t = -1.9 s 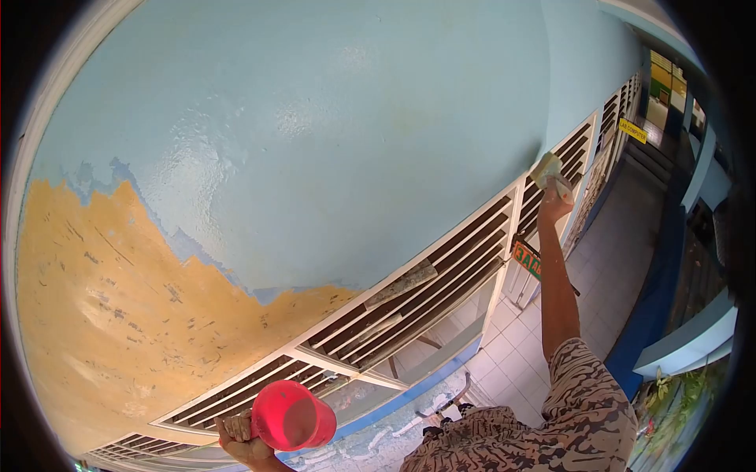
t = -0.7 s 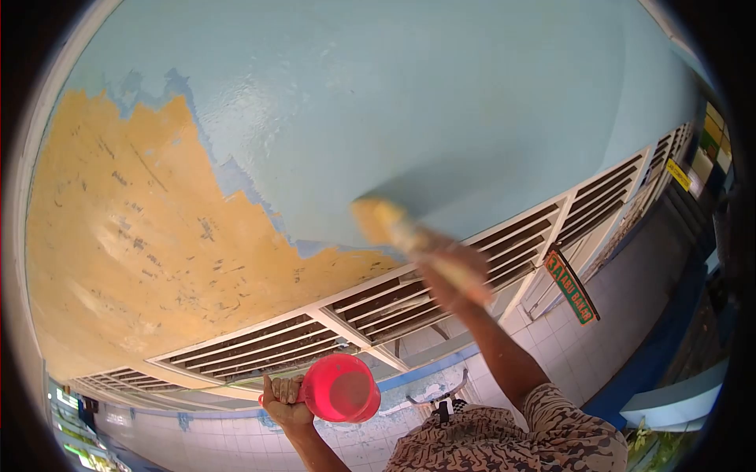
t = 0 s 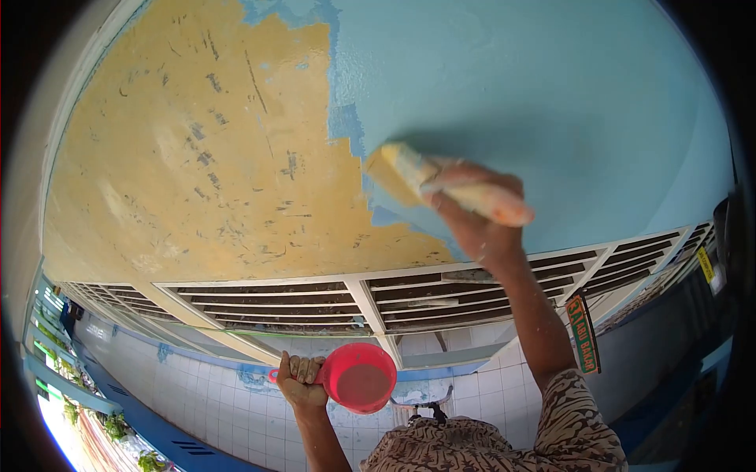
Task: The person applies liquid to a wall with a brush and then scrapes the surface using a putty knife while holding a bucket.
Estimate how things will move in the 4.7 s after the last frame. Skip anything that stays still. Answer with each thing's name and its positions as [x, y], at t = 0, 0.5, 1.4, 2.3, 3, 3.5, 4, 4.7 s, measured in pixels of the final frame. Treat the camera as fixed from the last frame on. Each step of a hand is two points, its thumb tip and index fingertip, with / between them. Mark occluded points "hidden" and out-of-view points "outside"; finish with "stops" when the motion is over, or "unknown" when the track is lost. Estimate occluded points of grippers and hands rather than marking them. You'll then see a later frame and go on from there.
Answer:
red plastic bucket with side handle: [358, 378] [368, 373] [385, 375] [408, 358] [397, 354] [415, 352] [413, 367] [427, 376]
wide paintbrush: [431, 183] [364, 261] [623, 186] [690, 124] [659, 226] [483, 335] [436, 359] [444, 367]
left hand: [282, 352]/[291, 375] [288, 348]/[299, 372] [313, 339]/[319, 363] [336, 313]/[340, 341] [324, 318]/[332, 344] [347, 326]/[356, 348] [345, 346]/[356, 367] [366, 363]/[382, 372]
right hand: [430, 196]/[432, 188] [373, 286]/[376, 282] [633, 196]/[635, 191] [673, 111]/[679, 109] [655, 224]/[658, 223] [492, 338]/[499, 333] [482, 336]/[476, 328] [442, 385]/[438, 368]

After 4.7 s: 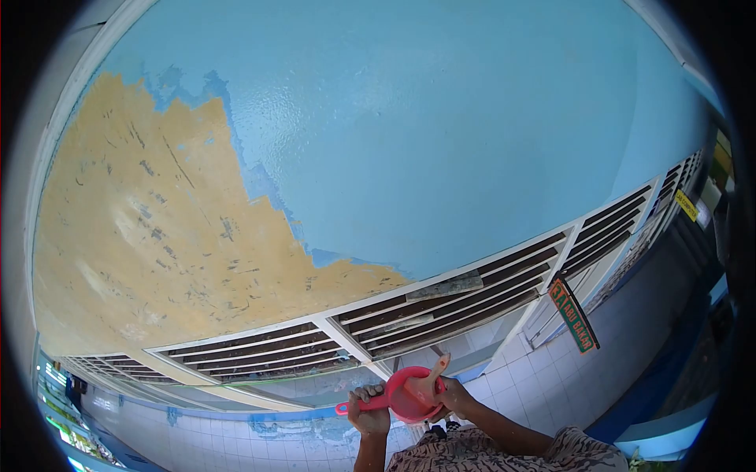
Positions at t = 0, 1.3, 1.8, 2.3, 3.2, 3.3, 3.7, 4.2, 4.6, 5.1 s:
red plastic bucket with side handle: [412, 395] [414, 366] [420, 360] [425, 360] [397, 367] [393, 367] [394, 356] [368, 372] [361, 365] [327, 342]
wide paintbrush: [428, 383] [430, 350] [435, 346] [442, 348] [412, 362] [409, 362] [408, 348] [383, 366] [376, 357] [353, 336]
wide rectangular putty knife: [444, 287] [444, 287] [444, 287] [444, 287] [444, 287] [444, 287] [443, 285] [486, 310] [504, 316] [512, 321]
left hand: [348, 394]/[365, 400] [401, 388]/[386, 348] [412, 379]/[405, 362] [388, 387]/[383, 365] [366, 363]/[372, 343] [362, 362]/[369, 342] [364, 350]/[370, 333] [347, 367]/[347, 350] [337, 365]/[334, 343] [294, 333]/[289, 306]
right hand: [430, 400]/[425, 385] [438, 365]/[429, 355] [441, 365]/[435, 350] [446, 359]/[441, 343] [454, 306]/[461, 305] [452, 293]/[458, 296] [451, 277]/[457, 276] [505, 308]/[504, 302] [523, 308]/[520, 295] [534, 316]/[529, 297]

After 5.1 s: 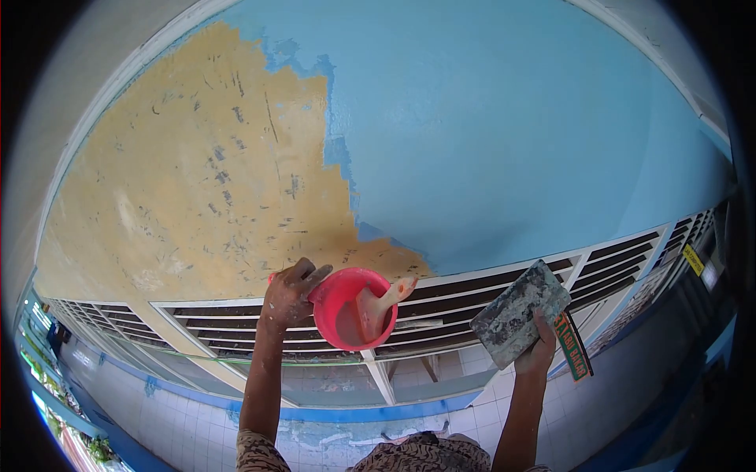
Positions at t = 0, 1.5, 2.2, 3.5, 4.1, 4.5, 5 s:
red plastic bucket with side handle: [354, 309] [278, 246] stops
wide paintbrush: [379, 307] [299, 221] [289, 222] [299, 227] stops
wide rectangular putty knife: [520, 314] [520, 306] [489, 374] [506, 241] [496, 243] [496, 245] [502, 249]
left hand: [324, 297]/[328, 268] [253, 208]/[245, 165] [245, 210]/[244, 169] [256, 217]/[243, 171] stops
right hand: [539, 310]/[536, 297] [527, 307]/[533, 294] [496, 370]/[497, 363] [513, 239]/[524, 227] [503, 240]/[513, 228] [504, 243]/[515, 231] [511, 245]/[525, 234]

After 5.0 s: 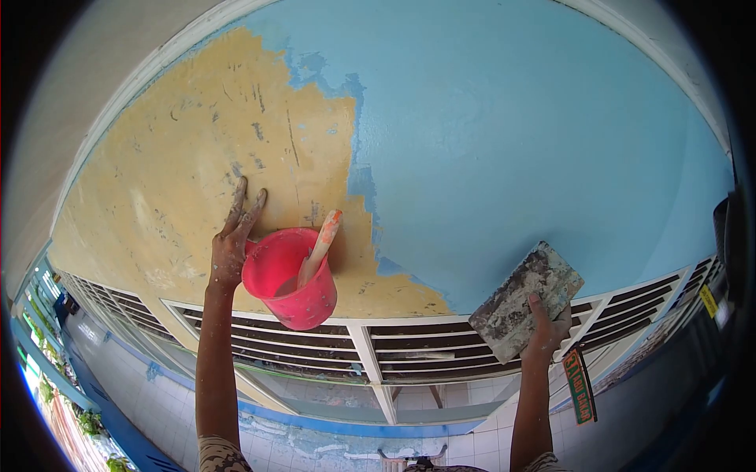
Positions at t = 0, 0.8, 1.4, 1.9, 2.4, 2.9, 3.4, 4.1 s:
wide rectangular putty knife: [526, 301] [521, 245] [515, 228] [515, 228] [511, 229] [501, 202] [488, 197] [522, 189]
right hand: [535, 295]/[551, 283] [528, 228]/[540, 219] [521, 211]/[536, 202] [519, 212]/[535, 202] [519, 209]/[534, 201] [504, 187]/[521, 180] [487, 166]/[505, 160] [518, 156]/[531, 146]

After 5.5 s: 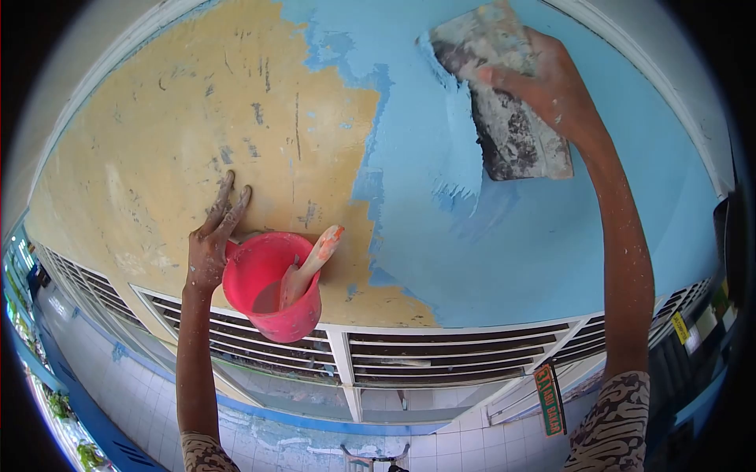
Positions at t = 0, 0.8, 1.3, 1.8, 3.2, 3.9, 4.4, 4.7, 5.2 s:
red plastic bucket with side handle: [272, 286] [255, 288] [255, 290] [256, 289] [292, 279] [293, 281] stops
wide paintbrush: [307, 269] [285, 272] [286, 271] [286, 271] [323, 253] [314, 256] [312, 252] stops
wide rectangular putty knife: [506, 94] [479, 114] [449, 198] [424, 259] [590, 211] [538, 225] [571, 223] [517, 276] [536, 271]
left hand: [255, 236]/[246, 188] [237, 241]/[231, 200] [236, 241]/[232, 201] [240, 241]/[231, 197] [261, 232]/[266, 187] [263, 230]/[267, 184] stops
right hand: [485, 70]/[495, 42] [451, 126]/[440, 77] [433, 241]/[431, 215] [440, 265]/[438, 242] [580, 198]/[617, 182] [538, 228]/[584, 188] [558, 226]/[602, 201] [514, 276]/[554, 246] [530, 273]/[573, 251]

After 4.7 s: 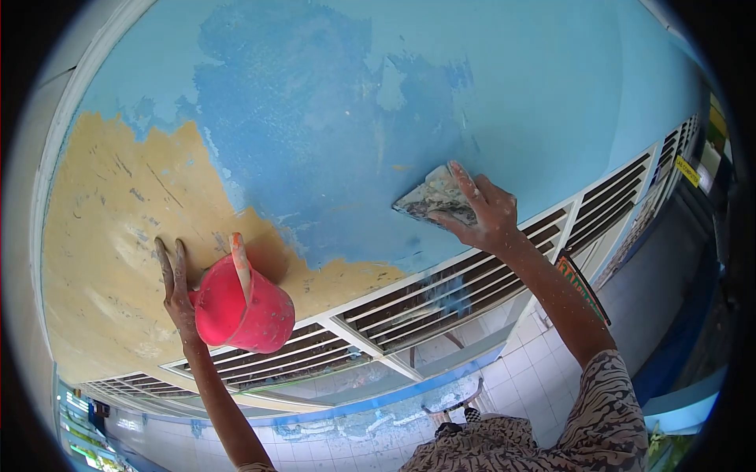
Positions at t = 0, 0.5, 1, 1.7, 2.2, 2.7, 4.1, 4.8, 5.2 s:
wide paintbrush: [242, 268] [240, 269] [243, 270] [239, 269] [234, 272] [233, 274] [251, 279] stops
wide rectangular putty knife: [439, 198] [466, 182] [506, 181] [434, 231] [464, 219] [507, 219] [498, 110] [486, 54] [409, 42]
right hand: [443, 198]/[464, 146] [462, 186]/[500, 138] [479, 184]/[527, 150] [433, 231]/[481, 195] [463, 223]/[503, 187] [486, 216]/[528, 196] [500, 89]/[543, 78] [470, 31]/outside [421, 29]/outside

